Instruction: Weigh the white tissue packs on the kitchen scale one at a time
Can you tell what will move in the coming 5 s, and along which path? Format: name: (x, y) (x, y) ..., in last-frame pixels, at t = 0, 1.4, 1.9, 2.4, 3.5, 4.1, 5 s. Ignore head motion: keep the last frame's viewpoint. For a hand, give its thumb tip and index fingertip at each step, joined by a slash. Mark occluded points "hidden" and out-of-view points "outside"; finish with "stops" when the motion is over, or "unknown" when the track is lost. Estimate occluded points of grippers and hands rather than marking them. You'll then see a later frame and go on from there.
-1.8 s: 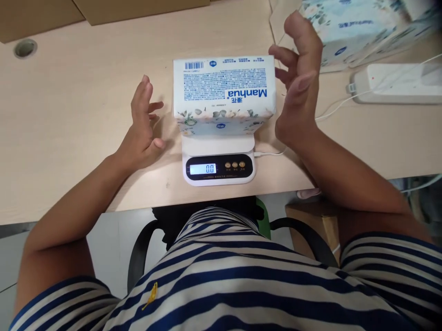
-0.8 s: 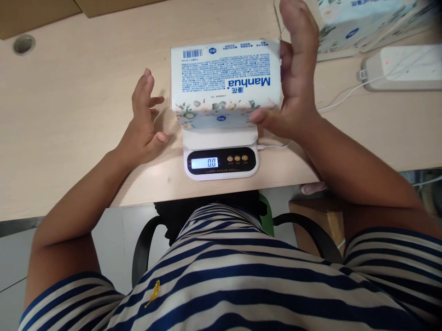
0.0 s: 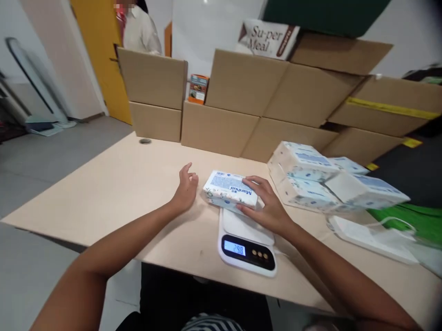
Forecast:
white floral tissue pack: (230, 189) (157, 139) stops
white floral tissue pack: (307, 193) (307, 193) (307, 193) (313, 189) (262, 202) (267, 200) (267, 200)
left hand: (194, 176)/(192, 164) (201, 195)/(202, 173) (201, 189)/(194, 163) (199, 187)/(198, 159) (207, 195)/(193, 166) (205, 193)/(191, 168) (202, 190)/(188, 167)
right hand: (238, 204)/(239, 182) (202, 170)/(197, 157) (302, 189)/(308, 180) (289, 195)/(288, 173) (249, 210)/(248, 167) (291, 236)/(304, 184) unknown

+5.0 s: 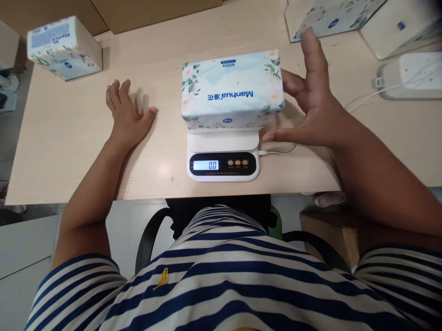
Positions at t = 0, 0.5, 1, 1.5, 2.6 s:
white floral tissue pack: (232, 89) (232, 89) (227, 90) (221, 107) (36, 47)
left hand: (159, 111)/(127, 84) (153, 112)/(129, 83) (156, 113)/(130, 83) (153, 114)/(134, 93) (157, 125)/(140, 103)

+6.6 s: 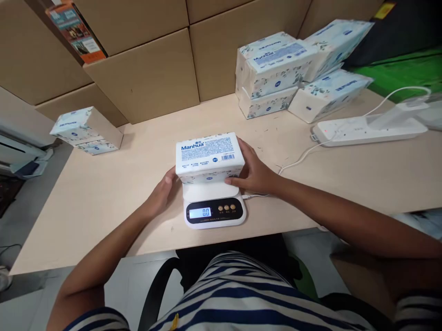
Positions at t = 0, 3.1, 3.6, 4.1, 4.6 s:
white floral tissue pack: (209, 158) (225, 169) (225, 169) (219, 162) (202, 152)

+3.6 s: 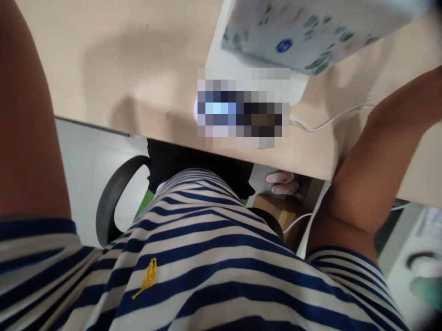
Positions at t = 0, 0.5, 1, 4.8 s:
white floral tissue pack: (318, 32) outside outside outside

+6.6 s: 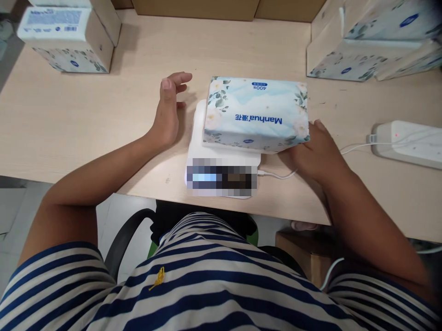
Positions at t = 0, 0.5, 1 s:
white floral tissue pack: (256, 113) (248, 114) (237, 115)
left hand: (166, 83)/(187, 73) (166, 91)/(187, 72) (209, 159)/(194, 70)

